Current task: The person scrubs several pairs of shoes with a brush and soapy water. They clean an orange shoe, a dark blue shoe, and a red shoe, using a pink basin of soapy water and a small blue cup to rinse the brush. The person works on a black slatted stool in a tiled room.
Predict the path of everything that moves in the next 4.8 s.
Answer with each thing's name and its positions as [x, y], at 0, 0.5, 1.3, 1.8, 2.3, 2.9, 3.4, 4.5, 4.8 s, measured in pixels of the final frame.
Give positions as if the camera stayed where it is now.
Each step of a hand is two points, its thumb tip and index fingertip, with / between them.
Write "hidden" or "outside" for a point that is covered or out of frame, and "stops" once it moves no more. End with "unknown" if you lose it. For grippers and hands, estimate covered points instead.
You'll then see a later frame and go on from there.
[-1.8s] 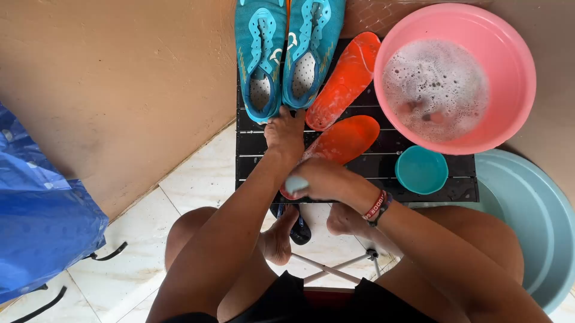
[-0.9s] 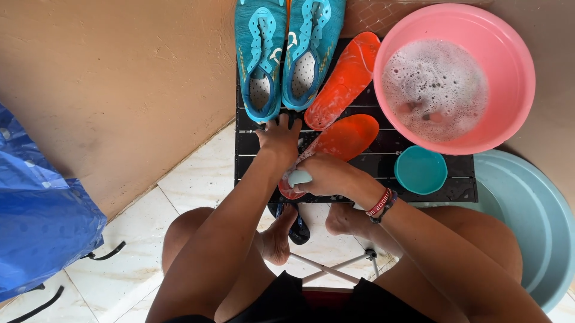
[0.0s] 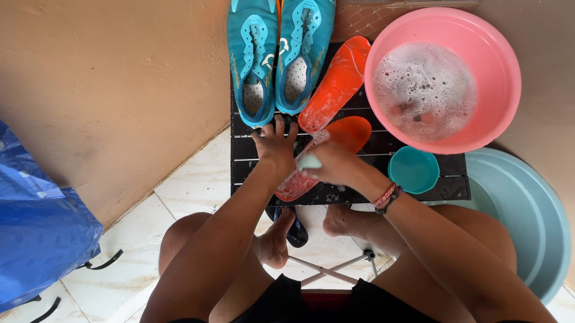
pale mint scrub brush: [309, 162] [304, 161] [300, 190] [311, 163] [287, 189] [290, 174] [286, 199] [337, 140] [339, 134]
left hand: [281, 163]/[293, 126] [282, 163]/[294, 125] [283, 163]/[293, 126] [286, 154]/[293, 122] [286, 139]/[297, 128] [287, 140]/[297, 126] [289, 152]/[297, 123] [292, 148]/[296, 126] [309, 172]/[310, 154]
right hand: [302, 175]/[305, 167] [305, 174]/[304, 163] [299, 200]/[295, 191] [313, 173]/[311, 168] [282, 197]/[292, 188] [286, 185]/[295, 177] [276, 214]/[288, 199] [330, 149]/[339, 146] [332, 141]/[341, 142]

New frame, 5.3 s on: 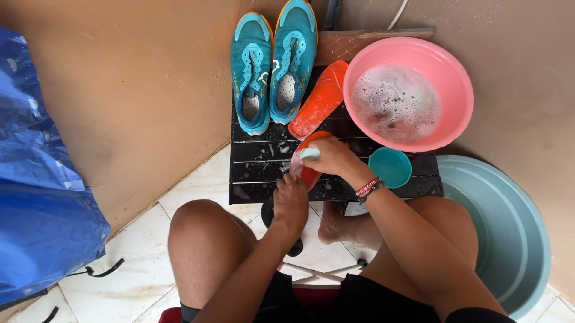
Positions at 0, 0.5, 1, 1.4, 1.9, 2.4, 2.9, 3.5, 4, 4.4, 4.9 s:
pale mint scrub brush: [311, 153] [293, 177] [312, 161] [314, 163] [317, 146] [312, 141] [309, 137] [289, 166] [299, 157] [310, 162] [316, 143]
left hand: [297, 193]/[297, 186] [326, 222]/[302, 194] [332, 224]/[304, 192] [335, 225]/[303, 190] [337, 227]/[303, 188] [340, 228]/[304, 188] [338, 227]/[304, 188] [337, 225]/[303, 188] [335, 227]/[304, 189] [338, 227]/[304, 190] [339, 217]/[303, 186]
right hand: [302, 163]/[308, 159] [288, 188]/[292, 172] [300, 173]/[313, 165] [307, 171]/[308, 165] [309, 153]/[311, 145] [306, 146]/[313, 143] [305, 147]/[307, 142] [284, 174]/[291, 172] [293, 167]/[296, 162] [301, 174]/[308, 166] [309, 152]/[323, 154]

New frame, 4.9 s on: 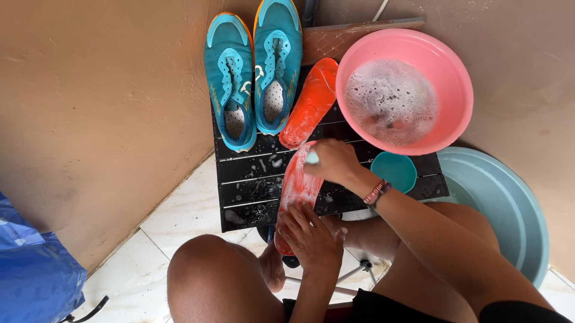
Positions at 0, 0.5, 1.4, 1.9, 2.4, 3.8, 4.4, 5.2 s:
pale mint scrub brush: [313, 157] [304, 176] [303, 174] [305, 143] [296, 170] [286, 184] [299, 162] [316, 174]
left hand: [344, 231]/[302, 204] [323, 212]/[312, 189] [341, 224]/[312, 194] [343, 225]/[314, 193] [343, 226]/[313, 195] [348, 231]/[315, 199] [349, 229]/[313, 197] [289, 196]/[286, 186]
right hand: [306, 167]/[322, 169] [298, 189]/[305, 179] [301, 183]/[312, 182] [301, 150]/[309, 146] [293, 178]/[298, 173] [288, 194]/[289, 190] [295, 173]/[300, 167] [313, 184]/[317, 180]

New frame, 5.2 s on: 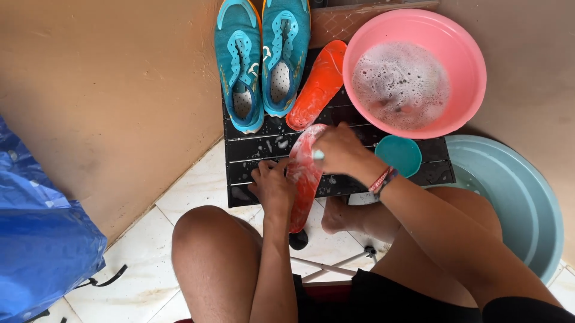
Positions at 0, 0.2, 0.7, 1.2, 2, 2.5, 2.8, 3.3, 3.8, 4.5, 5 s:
pale mint scrub brush: [319, 154] [310, 189] [315, 162] [294, 185] [285, 198] [304, 187] [316, 156] [306, 173] [329, 121] [344, 109] [328, 124]
orange insole with dark blue reverse side: [305, 178] [306, 177] [304, 178] [303, 177] [304, 177] [303, 176] [302, 176] [301, 176] [308, 170] [304, 167] [299, 163]
left hand: [293, 175]/[290, 165] [292, 175]/[291, 164] [292, 177]/[292, 165] [279, 163]/[279, 153] [284, 162]/[277, 151] [285, 164]/[277, 151] [283, 164]/[279, 153] [285, 163]/[275, 149] [327, 182]/[300, 157] [295, 171]/[314, 153] [288, 156]/[289, 144]
right hand: [316, 163]/[319, 160] [307, 198]/[308, 194] [311, 169]/[314, 163] [295, 191]/[295, 186] [287, 206]/[288, 198] [306, 196]/[301, 191] [312, 163]/[311, 158] [305, 183]/[303, 177] [320, 131]/[337, 135] [328, 117]/[356, 123] [319, 133]/[340, 136]

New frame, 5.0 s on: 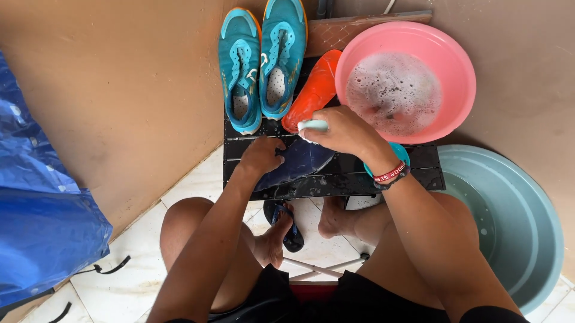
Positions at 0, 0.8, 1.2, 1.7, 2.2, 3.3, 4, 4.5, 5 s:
pale mint scrub brush: [314, 127] [370, 100] [344, 90] [269, 178] [268, 185] [263, 194] [302, 175] [293, 169] [276, 188]
orange insole with dark blue reverse side: [293, 164] [299, 165] [302, 161] [306, 161] [307, 165] [306, 165] [313, 154] stops
left hand: [282, 157]/[285, 146] [284, 163]/[290, 142] [287, 162]/[288, 140] [291, 162]/[283, 146] [291, 166]/[287, 153] [282, 171]/[275, 162] [304, 163]/[319, 150] [308, 155]/[321, 150] [310, 163]/[322, 153]
right hand: [305, 134]/[325, 137] [356, 113]/[370, 105] [332, 102]/[344, 92] [263, 187]/[269, 172] [261, 193]/[264, 178] [259, 204]/[263, 188] [301, 184]/[305, 171] [293, 176]/[298, 164] [275, 196]/[280, 187]

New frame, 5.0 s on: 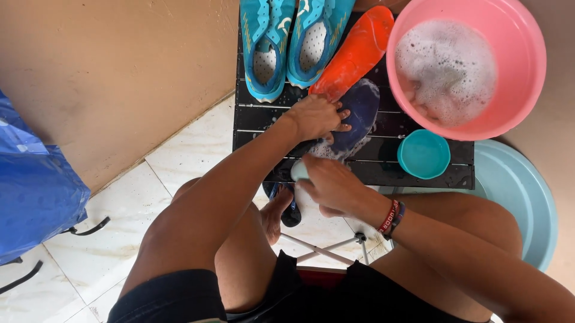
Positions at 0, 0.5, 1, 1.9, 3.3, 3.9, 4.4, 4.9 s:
pale mint scrub brush: [301, 170] [309, 170] [323, 162] [322, 174] [304, 169] [362, 129] [321, 154] [325, 129]
left hand: [332, 140]/[347, 130] [330, 143]/[346, 131] [328, 138]/[346, 131] [329, 142]/[346, 133] [330, 143]/[345, 132] [329, 147]/[332, 141] [337, 222]/[319, 169] [322, 193]/[323, 168]
right hand: [300, 181]/[304, 169] [307, 179]/[309, 165] [316, 175]/[318, 158] [321, 179]/[319, 179] [302, 178]/[308, 168] [353, 136]/[366, 135] [316, 168]/[316, 151] [318, 141]/[330, 127]

